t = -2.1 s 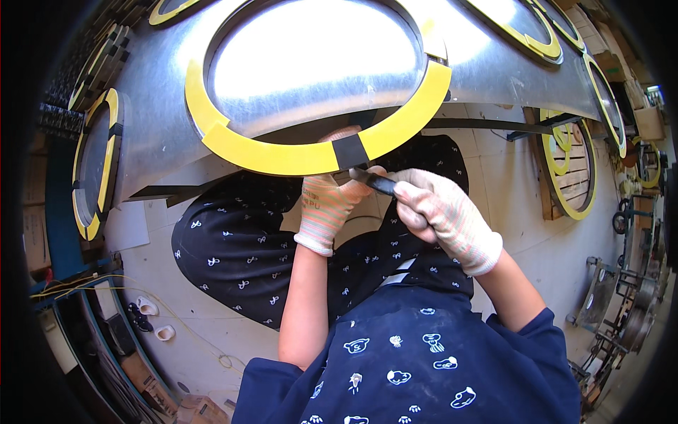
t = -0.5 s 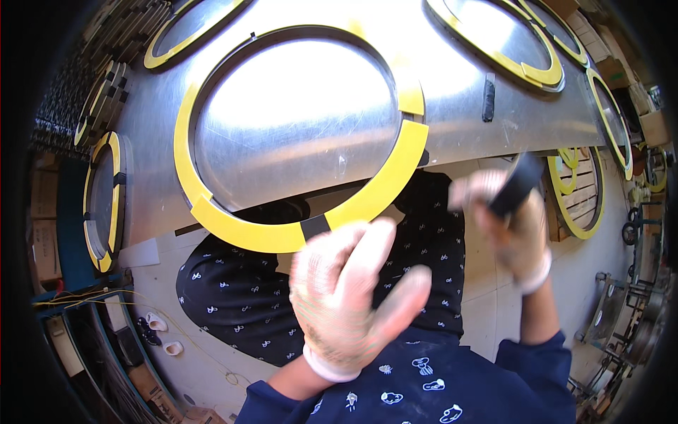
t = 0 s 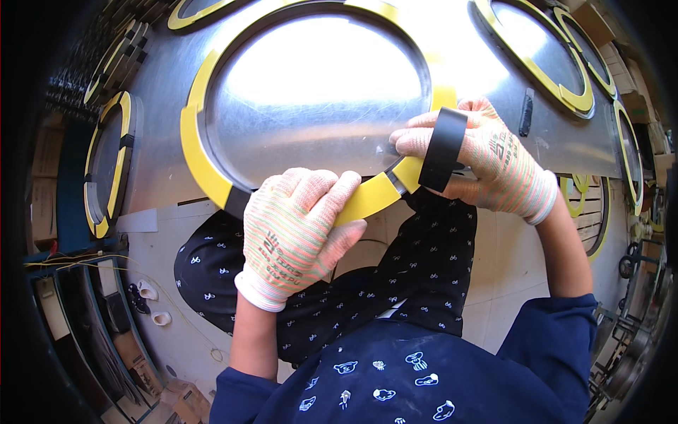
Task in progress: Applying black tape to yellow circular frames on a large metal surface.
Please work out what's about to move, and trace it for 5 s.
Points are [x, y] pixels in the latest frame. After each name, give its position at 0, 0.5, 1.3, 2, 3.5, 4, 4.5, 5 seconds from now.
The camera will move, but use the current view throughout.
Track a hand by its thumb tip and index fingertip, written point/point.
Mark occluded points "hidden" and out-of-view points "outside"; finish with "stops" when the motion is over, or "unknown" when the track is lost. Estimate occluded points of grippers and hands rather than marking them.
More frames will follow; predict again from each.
black tape roll: [443, 149] [420, 165] [403, 195] [441, 286] [417, 303] [405, 280] [374, 318] [356, 283]
left hand: [357, 227]/[354, 176] [336, 227]/[334, 187] [351, 243]/[338, 204] [364, 368]/[353, 375] [384, 340]/[372, 313] [365, 325]/[363, 317] [367, 322]/[357, 307] [335, 216]/[338, 198]
right hand: [450, 179]/[416, 148] [407, 209]/[385, 174] [386, 231]/[366, 195] [391, 317]/[389, 286] [385, 338]/[399, 321] [383, 322]/[403, 302] [360, 367]/[373, 347] [349, 327]/[345, 310]

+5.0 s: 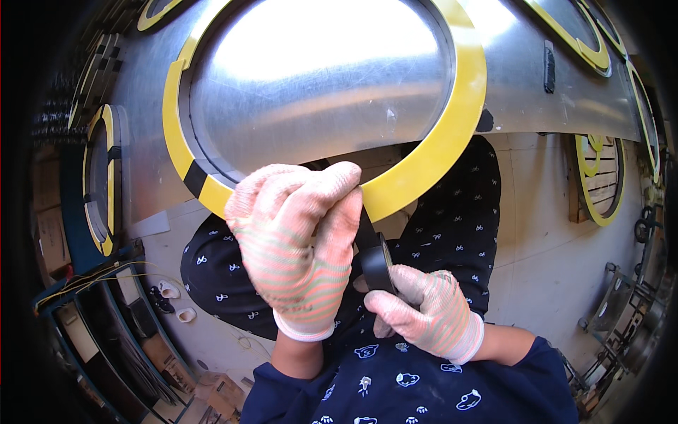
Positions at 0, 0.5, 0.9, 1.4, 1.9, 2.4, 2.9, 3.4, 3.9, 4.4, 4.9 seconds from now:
large yellow circular frame: [323, 93] [323, 93] [323, 93] [323, 93] [314, 125] [313, 130] [312, 124] [309, 123] [309, 120] [300, 120] [295, 147]
black tape roll: [377, 267] [375, 266] [365, 224] [352, 174] [362, 189] [348, 178] [362, 178] [316, 201] [318, 190] [406, 325] [379, 167]
left hand: [346, 198]/[347, 178] [360, 231]/[337, 200] [373, 223]/[332, 190] [280, 270]/[285, 226] [313, 244]/[323, 221] [306, 242]/[320, 213] [299, 228]/[313, 205] [293, 229]/[305, 215] [296, 228]/[303, 212] [303, 224]/[298, 191] [293, 241]/[306, 219]
right hand: [373, 318]/[368, 298] [368, 274]/[363, 265] [327, 242]/[324, 216] [351, 228]/[340, 187] [371, 238]/[357, 216] [450, 293]/[367, 265] [345, 235]/[327, 193] [411, 135]/[363, 139] [316, 190]/[321, 200] [388, 363]/[395, 352] [409, 221]/[390, 178]

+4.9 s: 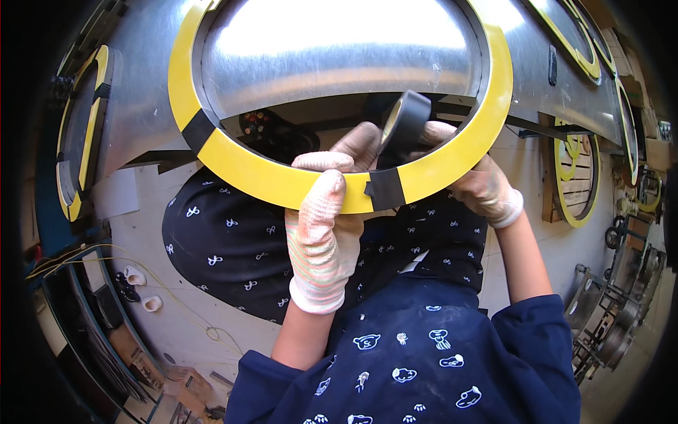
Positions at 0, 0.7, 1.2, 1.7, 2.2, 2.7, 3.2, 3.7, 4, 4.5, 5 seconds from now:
large yellow circular frame: [340, 79] [343, 63] [341, 61] [349, 64] [346, 46] [346, 46] [346, 46] [346, 46] [346, 46] [346, 46] [354, 48]
black tape roll: [404, 125] [409, 239] [388, 198] [388, 198] [388, 198] [380, 173] [378, 189] [376, 204] [463, 253] [524, 174] [467, 58]
black-handled knife: [552, 66] [552, 66] [552, 66] [552, 66] [552, 61] [409, 227] [396, 187] [563, 97] [545, 53] stops
left hand: [329, 177]/[340, 158] [333, 163]/[337, 142] [363, 214]/[327, 149] [396, 196]/[350, 129] [295, 108]/[281, 90] [399, 192]/[361, 132] [385, 179]/[361, 129] [393, 239]/[378, 169] [488, 283]/[462, 191] [538, 180]/[489, 105] [449, 165]/[433, 127]
right hand: [438, 174]/[410, 139] [413, 275]/[399, 260] [455, 190]/[446, 137] [406, 199]/[394, 127] [554, 72]/[564, 68] [451, 257]/[423, 258] [427, 202]/[399, 221] [582, 122]/[563, 113] [481, 295]/[474, 253] [521, 227]/[533, 170] [483, 106]/[479, 67]

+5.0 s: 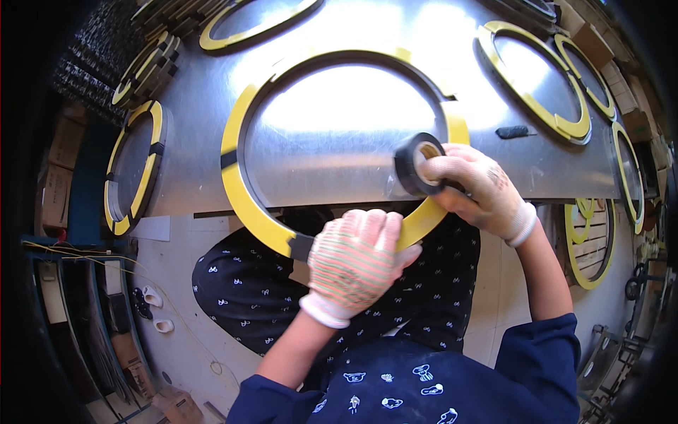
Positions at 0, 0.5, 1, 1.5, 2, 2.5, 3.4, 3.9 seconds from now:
large yellow circular frame: [345, 154] [361, 147] [363, 146] [363, 146] [363, 146] [363, 146] [363, 146] [358, 152]
black tape roll: [421, 164] [409, 199] [430, 276] [441, 295] [432, 295] [426, 303] hidden hidden
left hand: [408, 252]/[390, 224] [355, 263]/[357, 220] [405, 364]/[394, 242] [407, 322]/[399, 291] [420, 336]/[410, 323] [419, 277]/[409, 280] [410, 245]/[398, 210] [344, 229]/[362, 212]
right hand: [439, 202]/[430, 171] [419, 245]/[411, 202] [418, 317]/[418, 278] [420, 319]/[418, 290] [414, 328]/[427, 302] [403, 349]/[416, 323] [401, 267]/[388, 257] [404, 261]/[401, 254]

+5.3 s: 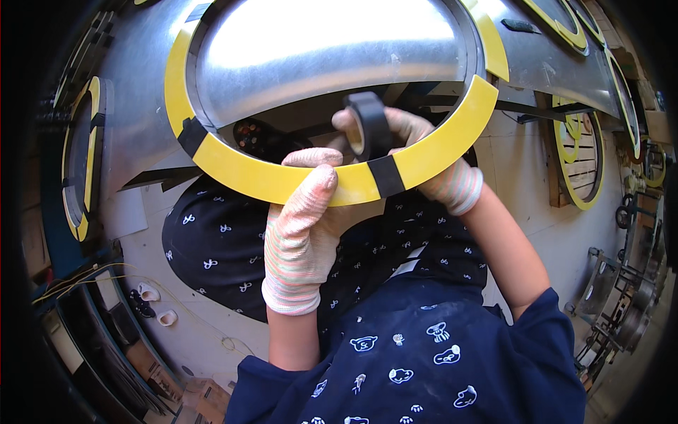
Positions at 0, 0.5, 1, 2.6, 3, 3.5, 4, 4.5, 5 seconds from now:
large yellow circular frame: [332, 72] [333, 67] [330, 75] [327, 45] [327, 45] [327, 45] [327, 45] [331, 46] [318, 42]
black tape roll: [367, 126] [396, 108] [367, 127] hidden hidden [385, 223] [459, 225] [464, 26] [432, 88]
black-handled knife: [520, 26] [520, 26] [520, 26] [547, 47] [398, 187] [520, 109] [528, 31] stops
left hand: [321, 182]/[327, 167] [317, 168]/[319, 146] [310, 173]/[318, 153] [387, 161]/[362, 120] [387, 160]/[361, 123] [407, 245]/[395, 183] [478, 245]/[454, 159] [452, 123]/[429, 86] [367, 166]/[351, 117]
right hand: [385, 171]/[363, 135] [432, 118]/[370, 147] [465, 205]/[422, 181] [543, 58]/[542, 41] [433, 204]/[422, 225] [527, 107]/[518, 112] [468, 269]/[462, 251] [486, 63]/[454, 26] [428, 136]/[424, 100]

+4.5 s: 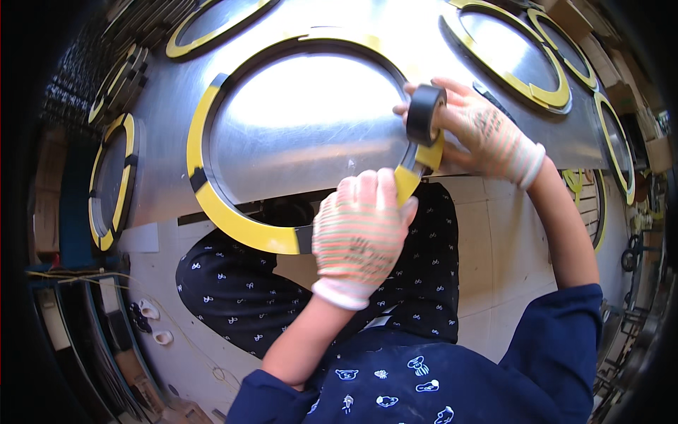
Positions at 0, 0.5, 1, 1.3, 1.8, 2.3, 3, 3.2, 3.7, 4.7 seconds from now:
large yellow circular frame: [315, 140] [304, 137] [301, 152] [300, 156] [285, 134] [293, 139] [323, 132] [315, 136] [307, 138] [306, 144]
black tape roll: [426, 114] [383, 182] [388, 206] [429, 226] [379, 200] [383, 209] [366, 220] [368, 193] [381, 186] [391, 184]
left hand: [406, 208]/[384, 179] [329, 244]/[319, 207] [316, 251]/[307, 214] [318, 253]/[311, 215] [323, 250]/[313, 211] [310, 256]/[306, 202] [345, 35]/[358, 25] [351, 29]/[357, 21] [300, 250]/[306, 201] [311, 244]/[311, 201]
right hand: [448, 146]/[414, 118] [381, 221]/[372, 195] [362, 239]/[343, 207] [369, 246]/[369, 225] [362, 228]/[340, 207] [376, 239]/[347, 209] [365, 229]/[339, 200] [371, 237]/[345, 200] [364, 228]/[349, 200] [361, 230]/[342, 199]

